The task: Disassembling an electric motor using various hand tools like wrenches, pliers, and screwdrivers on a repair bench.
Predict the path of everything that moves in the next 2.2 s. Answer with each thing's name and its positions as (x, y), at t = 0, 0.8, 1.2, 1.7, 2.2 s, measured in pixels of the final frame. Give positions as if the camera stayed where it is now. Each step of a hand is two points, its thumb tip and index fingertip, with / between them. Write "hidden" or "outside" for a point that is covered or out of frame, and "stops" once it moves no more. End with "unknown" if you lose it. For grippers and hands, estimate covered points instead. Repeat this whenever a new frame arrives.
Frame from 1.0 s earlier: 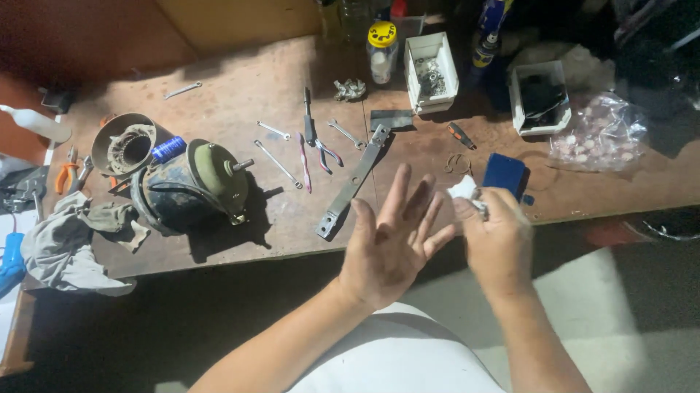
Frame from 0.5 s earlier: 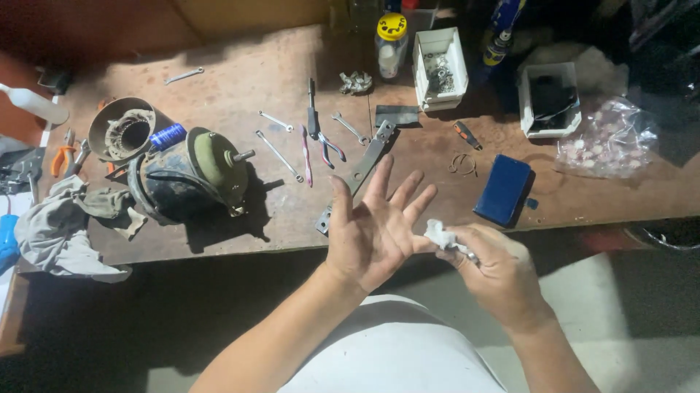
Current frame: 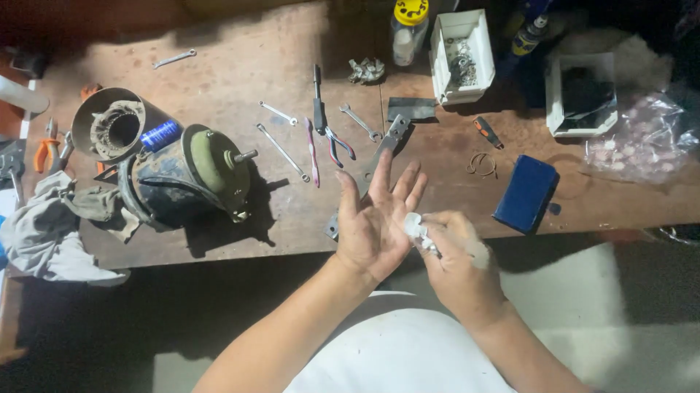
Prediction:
white paper wipe: (415, 227) (461, 168) (455, 165) (439, 175) (243, 271)
dirty crumpled tissue: (366, 70) (366, 70) (387, 82) (424, 161) (258, 270)
small silver wrench: (431, 247) (474, 180) (465, 200) (449, 209) (427, 241)
left hand: (336, 173)/(386, 151) (362, 87)/(371, 102) (379, 83)/(383, 80) (430, 194)/(433, 172) (243, 268)/(253, 290)
right hand: (409, 234)/(419, 232) (458, 175)/(464, 176) (458, 166)/(455, 170) (428, 187)/(425, 184) (416, 237)/(417, 240)

